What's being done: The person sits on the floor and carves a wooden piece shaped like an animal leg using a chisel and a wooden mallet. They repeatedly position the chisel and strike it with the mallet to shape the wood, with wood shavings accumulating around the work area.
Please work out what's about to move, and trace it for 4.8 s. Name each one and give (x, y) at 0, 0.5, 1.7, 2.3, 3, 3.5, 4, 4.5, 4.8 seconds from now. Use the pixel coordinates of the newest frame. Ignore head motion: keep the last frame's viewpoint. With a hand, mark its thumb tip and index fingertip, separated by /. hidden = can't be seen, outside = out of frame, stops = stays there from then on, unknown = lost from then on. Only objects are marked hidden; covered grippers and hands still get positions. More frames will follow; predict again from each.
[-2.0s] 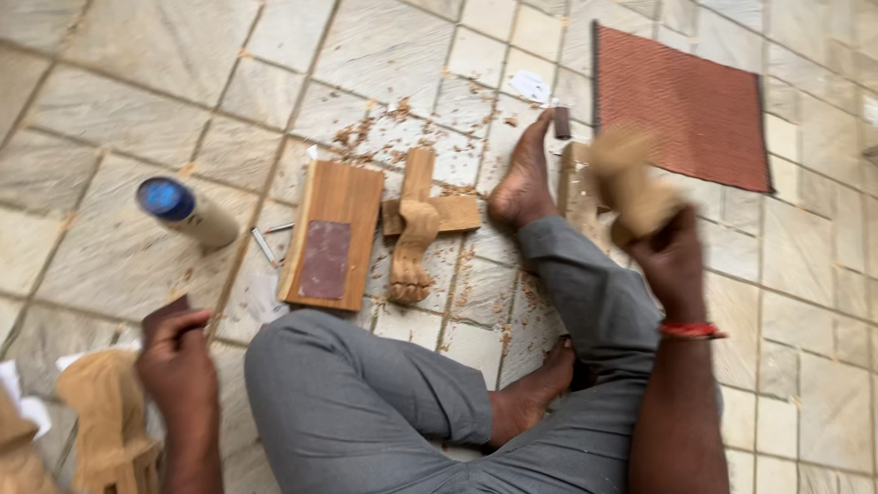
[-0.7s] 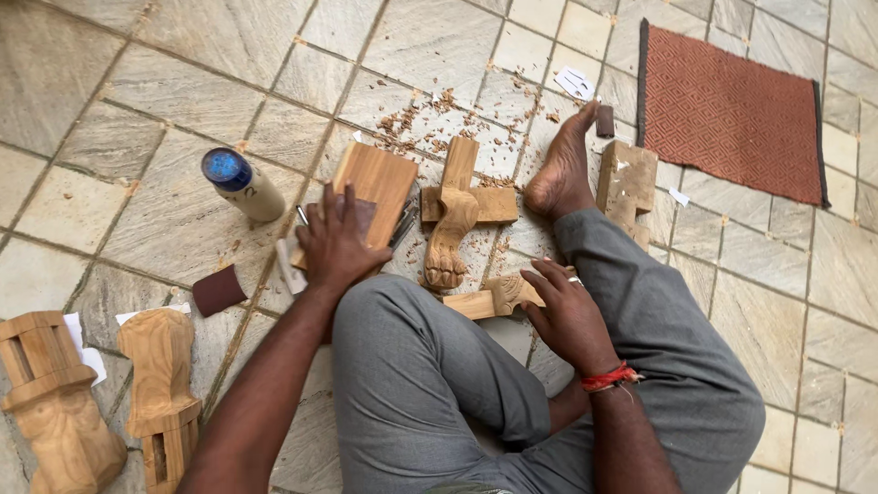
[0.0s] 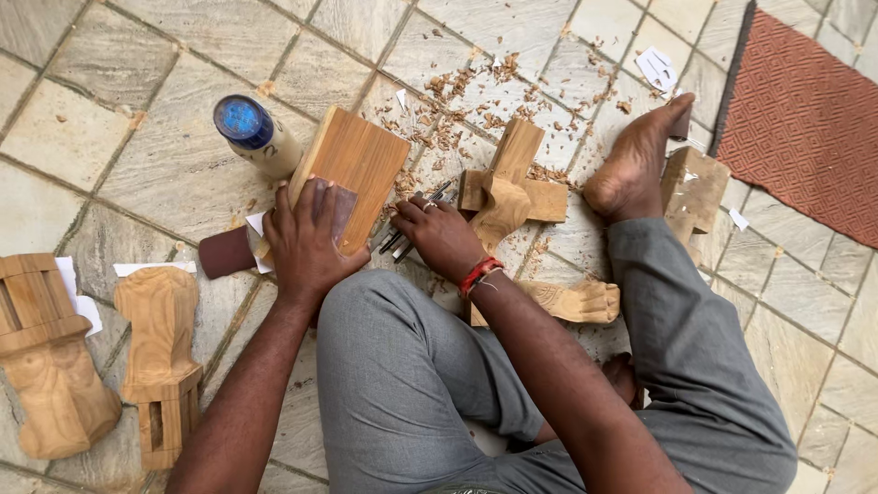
small carved wooden paw leg: (551, 302) (551, 302) (543, 315) (562, 327) stops
thick wooden board: (343, 181) (324, 176) (361, 196) stops
flat worn sandpaper sheet: (333, 210) (304, 201) (392, 232) stops
flat steel chisel: hidden hidden (373, 212) (566, 275) (558, 283) (563, 281) (557, 294) hidden hidden
dark wooden club mallet: hidden hidden hidden hidden hidden (846, 431) (696, 303) (707, 308) (679, 311)
left hand: (365, 250)/(327, 184) (358, 236)/(360, 219) (373, 247)/(368, 225) (580, 296)/(571, 283) (568, 300)/(563, 288) (569, 303)/(567, 289) (562, 307)/(553, 286) (561, 307)/(557, 292) (561, 305)/(553, 296)
right hand: (414, 228)/(396, 217) (407, 221)/(408, 219) (593, 325)/(600, 298) (799, 455)/(801, 440) outside outside/(817, 465) (708, 407)/(741, 371) (710, 407)/(747, 374) (683, 403)/(716, 369)

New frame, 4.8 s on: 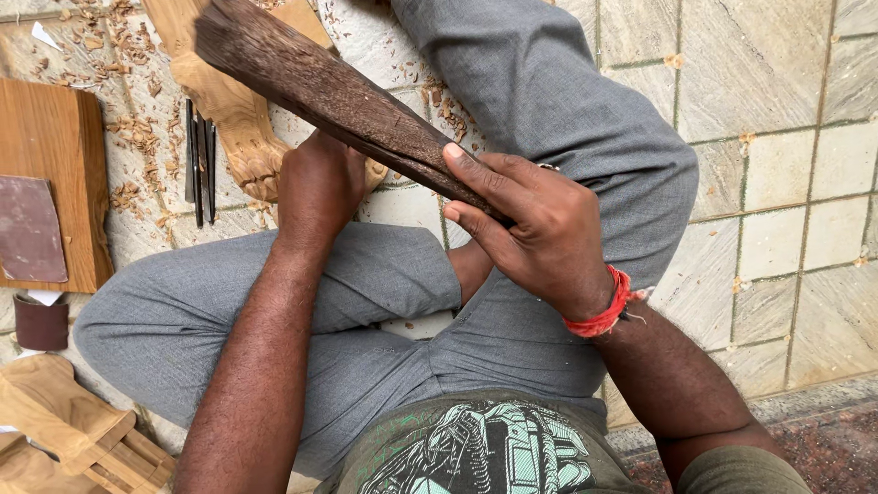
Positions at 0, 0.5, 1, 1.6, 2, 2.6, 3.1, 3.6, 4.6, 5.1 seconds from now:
flat steel chisel: hidden hidden hidden (335, 124) (344, 139) (343, 129) (342, 121) (352, 129) (350, 120) (341, 105)
dark wooden club mallet: (350, 107) (358, 109) (375, 112) (375, 91) (362, 91) (372, 103) (384, 86) (386, 95) (390, 84) (384, 67)
left hand: (361, 144)/(347, 140) (363, 146)/(348, 138) (363, 150)/(342, 132) (359, 140)/(334, 120) (360, 142)/(340, 121) (361, 146)/(344, 129) (356, 135)/(326, 114) (365, 140)/(341, 123) (359, 138)/(338, 116) (362, 129)/(346, 110)
right hand: (445, 214)/(449, 150) (448, 214)/(449, 150) (456, 213)/(458, 152) (475, 212)/(488, 145) (462, 213)/(472, 146) (449, 209)/(453, 145) (471, 207)/(482, 139) (457, 202)/(462, 140) (456, 193)/(470, 128) (465, 191)/(476, 121)

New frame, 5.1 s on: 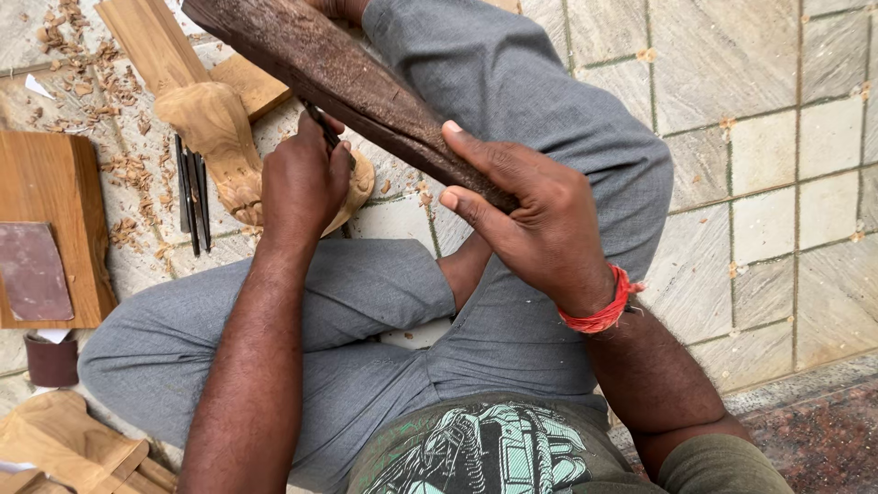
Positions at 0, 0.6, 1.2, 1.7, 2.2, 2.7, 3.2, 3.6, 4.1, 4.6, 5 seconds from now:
small carved wooden paw leg: (358, 187) (358, 187) (358, 187) (358, 187) (358, 187) (358, 187) (358, 187) (352, 191) (352, 170) (366, 197) (366, 197)
flat steel chisel: (324, 125) (336, 137) (337, 137) (361, 156) (384, 173) (382, 174) (332, 219) (293, 255) (319, 204) (346, 150) (339, 130)
dark wooden club mallet: (350, 89) (357, 98) (375, 111) (522, 139) (537, 177) (509, 176) (532, 151) (574, 89) (567, 90) (475, 123) (479, 123)
left hand: (346, 147)/(329, 129) (348, 151)/(333, 135) (345, 148)/(330, 130) (443, 180)/(458, 163) (459, 172)/(453, 184) (451, 168)/(449, 184) (338, 101)/(321, 128) (344, 213)/(322, 157) (384, 174)/(323, 158) (298, 103)/(323, 129) (360, 140)/(359, 134)
right hand: (440, 201)/(444, 134) (436, 203)/(442, 139) (444, 207)/(450, 153) (532, 229)/(525, 190) (512, 263)/(519, 238) (483, 269)/(497, 233) (511, 255)/(527, 211) (535, 207)/(553, 167) (529, 197)/(551, 152) (473, 216)/(493, 172) (476, 217)/(497, 173)

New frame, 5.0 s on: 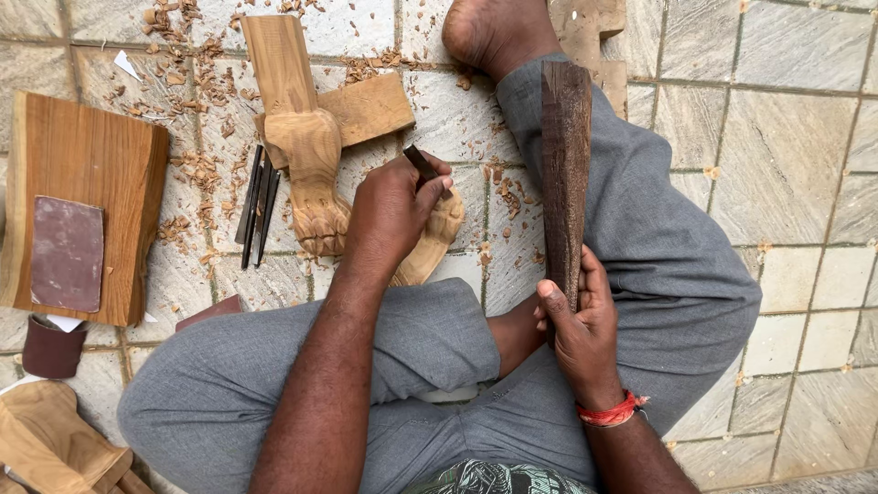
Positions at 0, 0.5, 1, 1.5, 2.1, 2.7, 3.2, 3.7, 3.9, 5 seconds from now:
flat steel chisel: (427, 169) (408, 176) (412, 174) (422, 182) hidden hidden (421, 167) hidden hidden (421, 163)
dark wooden club mallet: (565, 195) (572, 185) (557, 183) (489, 194) (471, 196) (484, 196) (509, 169) (480, 193) (486, 187) (511, 189)
left hand: (447, 184)/(444, 176) (429, 176)/(421, 150) (430, 177)/(425, 150) (436, 185)/(425, 169) (436, 197)/(426, 199) (431, 188)/(421, 175) (437, 179)/(432, 164) (441, 186)/(424, 174) (441, 186)/(427, 175) (440, 181)/(435, 170)
right hand: (547, 285)/(568, 243) (552, 281)/(573, 239) (541, 284)/(566, 237) (530, 305)/(574, 243) (529, 296)/(563, 233) (543, 298)/(574, 236) (554, 297)/(598, 229) (542, 296)/(562, 235) (546, 295)/(578, 228) (557, 310)/(592, 243)

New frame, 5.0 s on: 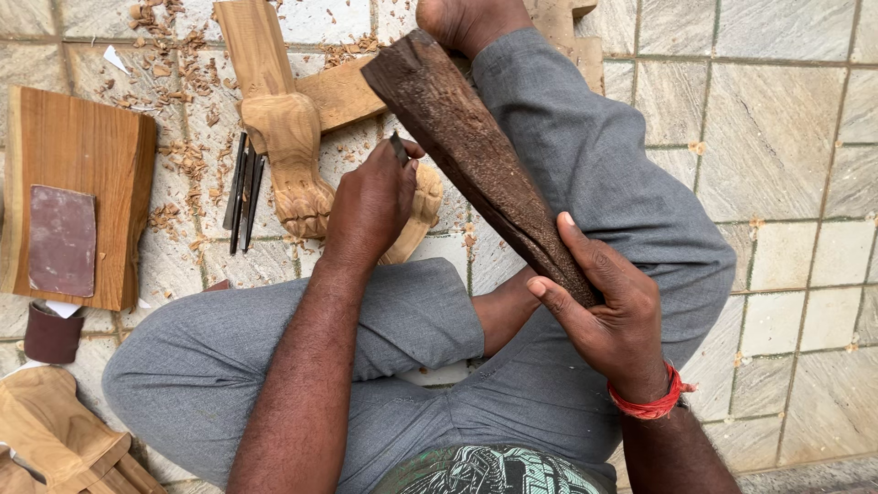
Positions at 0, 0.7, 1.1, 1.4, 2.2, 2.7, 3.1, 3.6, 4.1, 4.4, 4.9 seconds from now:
flat steel chisel: (399, 150) (398, 152) (388, 152) (380, 152) (359, 151) (368, 153) (388, 164) (366, 145) (383, 154) (352, 133) (381, 154)
dark wooden club mallet: (483, 167) (475, 167) (457, 178) (455, 186) (481, 153) (331, 95) (363, 126) (356, 96) (396, 110) (407, 95) (536, 134)
left hand: (418, 167)/(413, 157) (416, 168)/(405, 152) (421, 174)/(408, 162) (419, 177)/(404, 164) (377, 162)/(371, 153) (389, 160)/(382, 159) (393, 156)/(389, 159) (388, 153)/(382, 149) (395, 153)/(389, 149) (382, 145)/(379, 139) (402, 166)/(402, 156)
right hand: (533, 287)/(564, 218) (532, 295)/(564, 224) (518, 284)/(542, 223) (515, 287)/(535, 225) (534, 268)/(559, 189) (438, 188)/(435, 82) (440, 181)/(419, 84) (451, 174)/(443, 76) (481, 180)/(457, 88) (515, 191)/(511, 97) (570, 221)/(584, 163)

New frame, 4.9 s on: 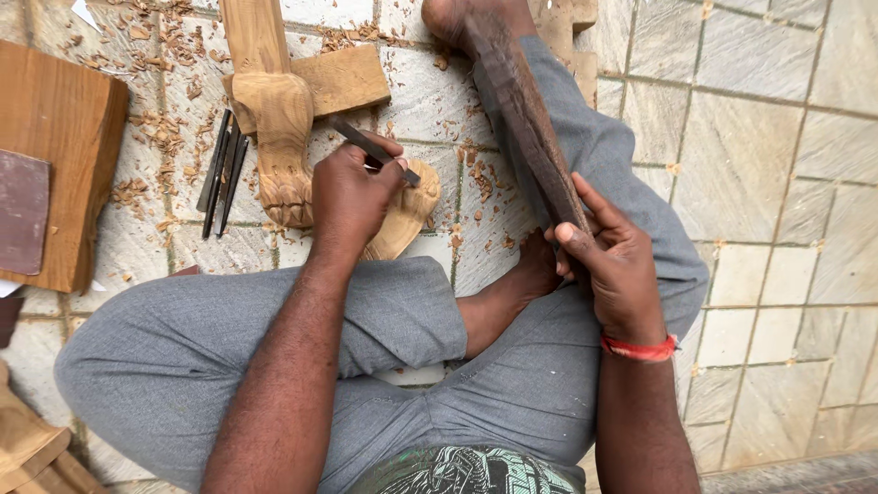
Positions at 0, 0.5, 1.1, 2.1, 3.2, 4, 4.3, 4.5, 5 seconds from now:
small carved wooden paw leg: (403, 215) (403, 215) (403, 215) (403, 206) (439, 118) (417, 151) stops
flat steel chisel: (376, 151) (378, 141) (390, 157) (386, 200) (431, 170) (399, 219) (321, 181) (283, 200) (340, 201)
dark wooden club mallet: (532, 144) (549, 130) (541, 123) (566, 110) (686, 101) (617, 129) (682, 162) (688, 193) (626, 215)
left hand: (397, 165)/(397, 155) (397, 159)/(395, 143) (408, 165)/(406, 158) (382, 215)/(360, 195) (414, 149)/(445, 165) (405, 230)/(374, 186) (335, 175)/(352, 172) (275, 175)/(320, 197) (371, 201)/(368, 191)
right hand: (561, 229)/(574, 177) (565, 211)/(581, 166) (555, 209)/(574, 164) (572, 208)/(588, 160) (685, 191)/(661, 160) (622, 205)/(611, 151) (673, 259)/(654, 201) (690, 282)/(660, 223) (637, 280)/(634, 208)

